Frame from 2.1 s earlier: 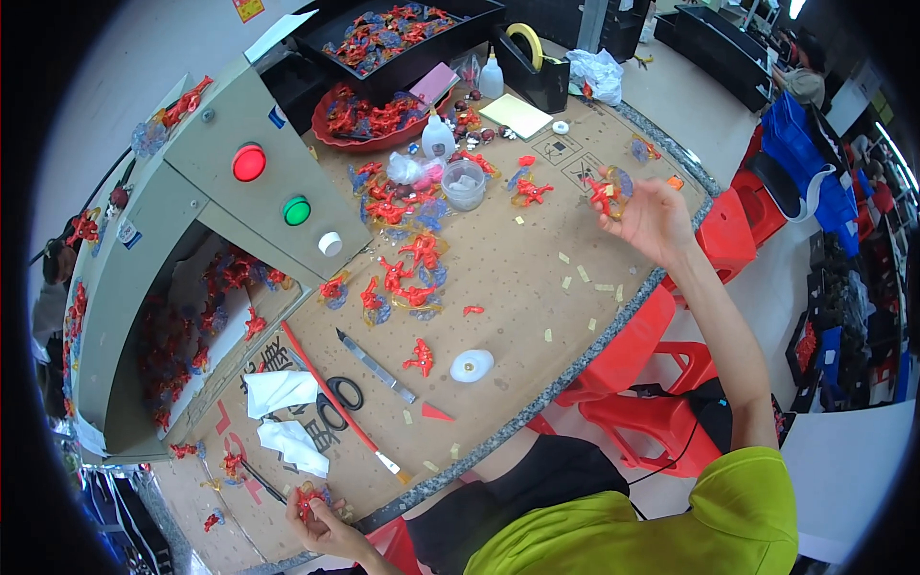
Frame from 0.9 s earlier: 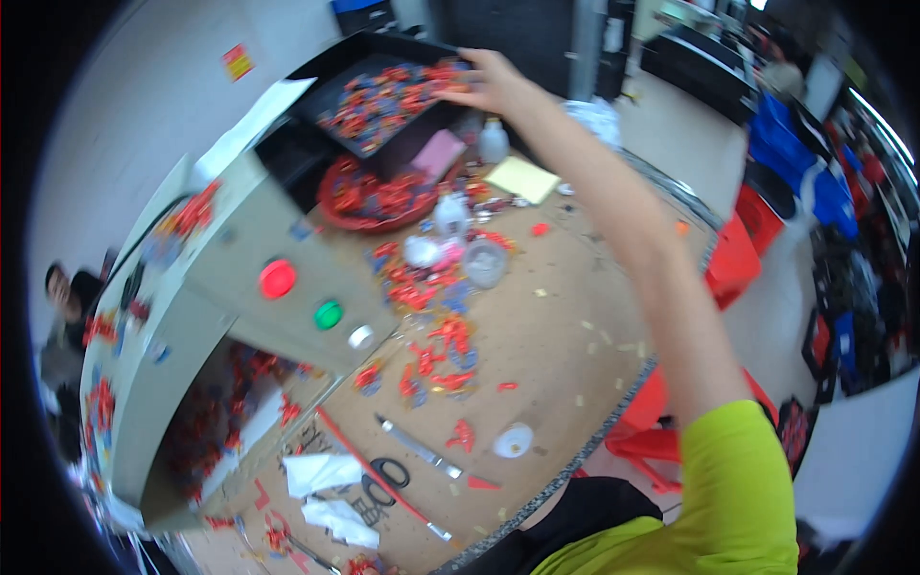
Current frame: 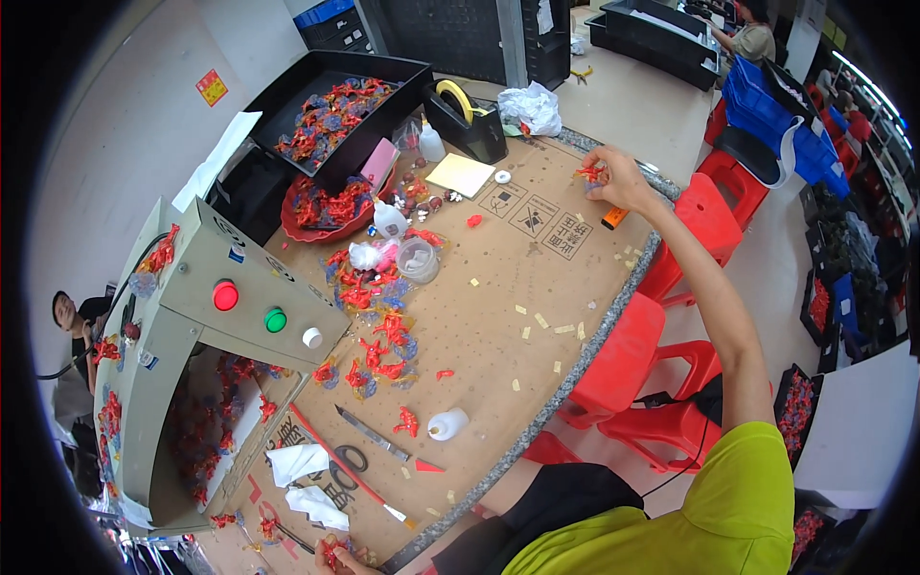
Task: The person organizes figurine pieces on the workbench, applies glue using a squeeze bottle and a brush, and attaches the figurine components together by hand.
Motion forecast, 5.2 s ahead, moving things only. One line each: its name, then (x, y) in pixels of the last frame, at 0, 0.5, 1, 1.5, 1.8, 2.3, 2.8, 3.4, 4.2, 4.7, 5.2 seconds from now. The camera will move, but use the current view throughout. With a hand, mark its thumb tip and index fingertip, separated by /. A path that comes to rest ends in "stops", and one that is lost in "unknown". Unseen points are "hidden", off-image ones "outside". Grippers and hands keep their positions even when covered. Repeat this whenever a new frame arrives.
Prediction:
red figurine with amber swirl and blue base: (332, 551) (337, 550) (343, 568) (422, 569) (425, 549) (425, 544) (431, 553) (380, 541) (387, 535) stops
red figurine with amber swirl and blue base: (592, 174) (471, 167) hidden hidden hidden hidden hidden hidden hidden hidden hidden
white glue squeeze bottle: (447, 424) (447, 424) (447, 424) (447, 424) (447, 424) (447, 424) (447, 424) (444, 412) (424, 518) (420, 524) (415, 548)
left hand: (337, 548)/(324, 541) (337, 544)/(323, 538) (344, 556)/(331, 551) (431, 571)/(390, 556) (434, 555)/(400, 537) (430, 550)/(405, 528) (437, 557)/(415, 535) (385, 544)/(365, 525) (396, 536)/(378, 520) stops
right hand: (592, 196)/(589, 165) (463, 174)/(465, 152) (414, 127)/(399, 108) (452, 544)/(434, 536) (438, 542)/(428, 535) (432, 535)/(425, 528) (426, 537)/(424, 536) (454, 425)/(454, 389) (432, 527)/(426, 500) (429, 532)/(417, 507) (426, 549)/(409, 530)

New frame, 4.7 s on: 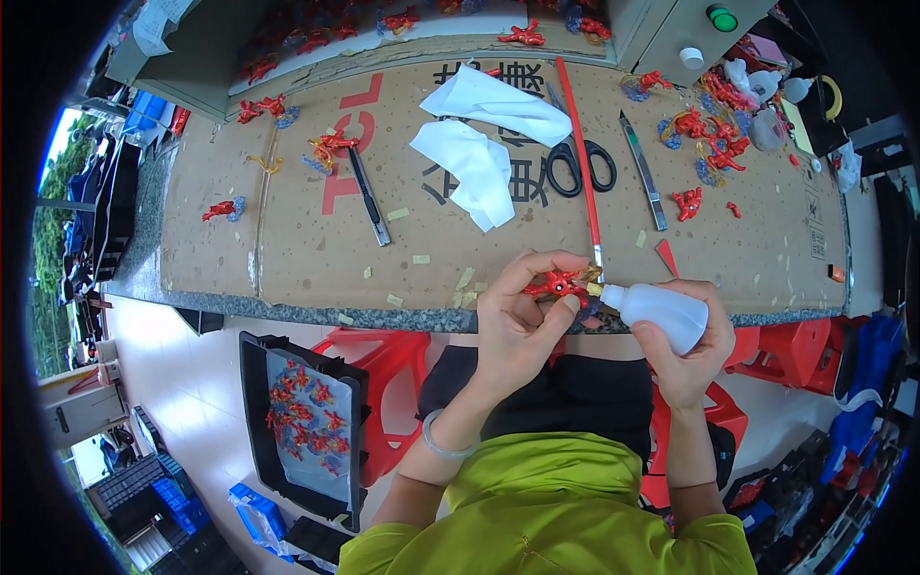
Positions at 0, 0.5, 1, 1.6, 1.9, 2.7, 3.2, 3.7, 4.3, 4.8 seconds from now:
red figurine with amber swirl and blue base: (563, 286) (565, 286) (565, 279) (576, 277) (590, 295) (578, 308) (563, 298) (562, 312) (563, 316) (569, 306)
white glue squeeze bottle: (660, 312) (648, 335) (693, 325) (746, 247) stops
left hand: (576, 299)/(583, 261) (577, 295)/(586, 261) (573, 294)/(570, 246) (573, 292)/(562, 259) (579, 306)/(572, 276) (573, 318)/(566, 294) (559, 307)/(546, 289) (557, 321)/(545, 301) (568, 324)/(555, 303) (571, 319)/(562, 298)
right hand: (637, 326)/(664, 290) (623, 344)/(659, 309) (679, 337)/(699, 292) (755, 273)/(784, 254) (626, 308)/(637, 287) (602, 319)/(612, 302) (589, 293)/(585, 283) (591, 316)/(590, 300) (598, 311)/(598, 297) (592, 317)/(598, 294)

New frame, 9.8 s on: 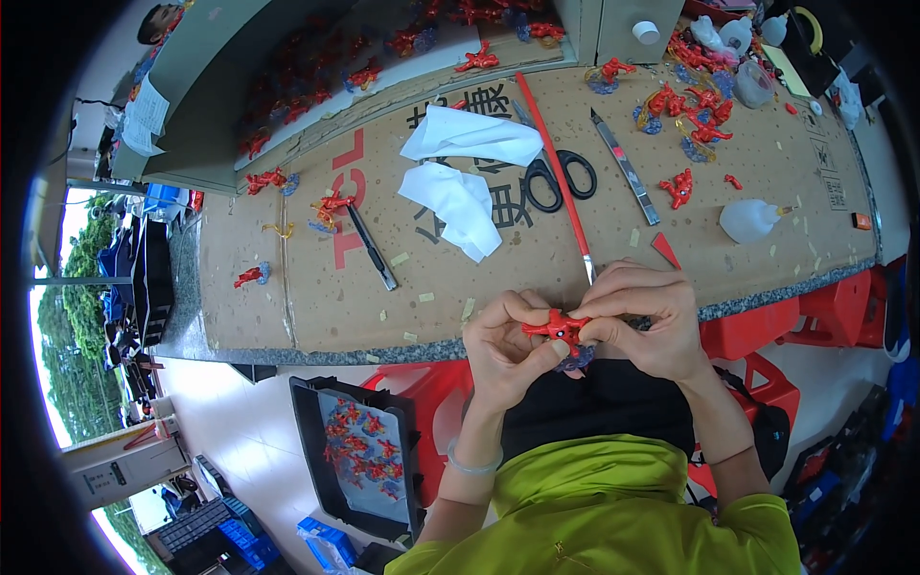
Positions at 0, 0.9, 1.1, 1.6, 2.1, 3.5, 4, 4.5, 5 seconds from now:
red figurine with amber swirl and blue base: (562, 331) (549, 316) (544, 308) (529, 339) (513, 365) (573, 350) (594, 359) (598, 358) (604, 370)
left hand: (564, 342)/(552, 323) (549, 325)/(538, 304) (534, 315)/(532, 294) (501, 343)/(529, 312) (503, 371)/(564, 315) (547, 345)/(545, 324) (572, 365)/(570, 355) (573, 362)/(575, 358) (569, 379)/(577, 380)
right hand: (585, 331)/(584, 314) (576, 311)/(573, 300) (573, 306)/(568, 294) (615, 265)/(604, 250) (601, 306)/(588, 293) (595, 355)/(595, 347) (607, 360)/(607, 354) (610, 363)/(616, 361) (612, 383)/(620, 379)

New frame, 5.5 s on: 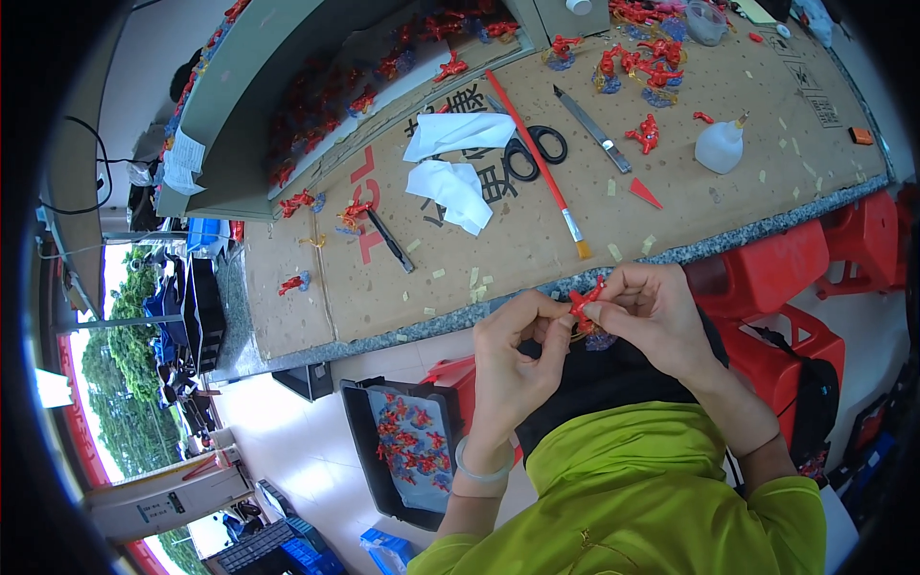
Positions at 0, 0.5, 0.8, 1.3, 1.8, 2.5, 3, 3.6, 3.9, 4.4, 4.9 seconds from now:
red figurine with amber swirl and blue base: (586, 308) (586, 300) (586, 301) (581, 306) (580, 295) (518, 278) (536, 270) (548, 280) (534, 287) (534, 288) (553, 297)
red-handled paintbrush: (539, 161) (539, 161) (539, 161) (539, 161) (539, 161) (529, 153) (636, 209) (672, 261) (568, 141) (544, 136) (544, 136)
left hand: (566, 316)/(564, 318) (570, 307)/(568, 306) (570, 306)/(569, 308) (567, 310)/(566, 313) (564, 304)/(562, 294) (533, 294)/(535, 264) (553, 292)/(542, 272) (558, 305)/(558, 297) (523, 309)/(555, 303) (502, 298)/(538, 309) (515, 298)/(563, 317)
right hand: (592, 310)/(599, 313) (596, 302)/(601, 303) (596, 303)/(601, 304) (591, 309)/(599, 311) (591, 296)/(594, 296) (567, 203)/(572, 169) (592, 254)/(596, 229) (606, 284)/(601, 274) (612, 227)/(598, 195) (576, 252)/(557, 226) (557, 281)/(545, 271)

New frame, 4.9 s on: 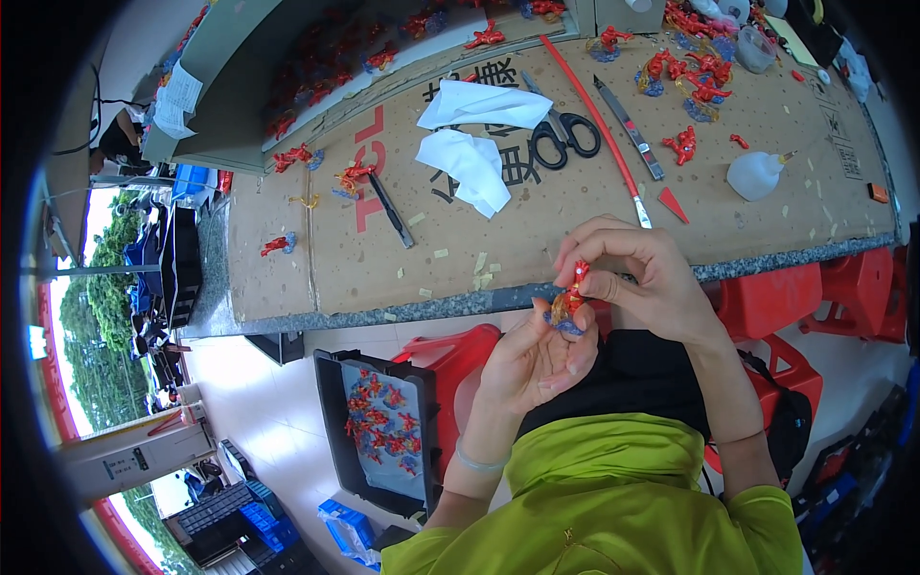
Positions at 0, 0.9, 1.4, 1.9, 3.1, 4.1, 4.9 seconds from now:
red figurine with amber swirl and blue base: (571, 299) (589, 307) (541, 300) (546, 268) (537, 275) stops
white glue squeeze bottle: (755, 174) (755, 174) (755, 174) (730, 205) (639, 252) (638, 250) (753, 191)
left hand: (527, 294)/(578, 322) (561, 316)/(561, 273) (555, 316)/(538, 274) (554, 285)/(549, 241) (528, 280)/(558, 242) (528, 284)/(559, 246) (534, 287)/(542, 258)
right hand: (580, 284)/(567, 270) (590, 290)/(571, 292) (747, 202)/(776, 174) (719, 213)/(734, 172) (625, 275)/(633, 237) (625, 272)/(631, 237) (756, 221)/(745, 177)

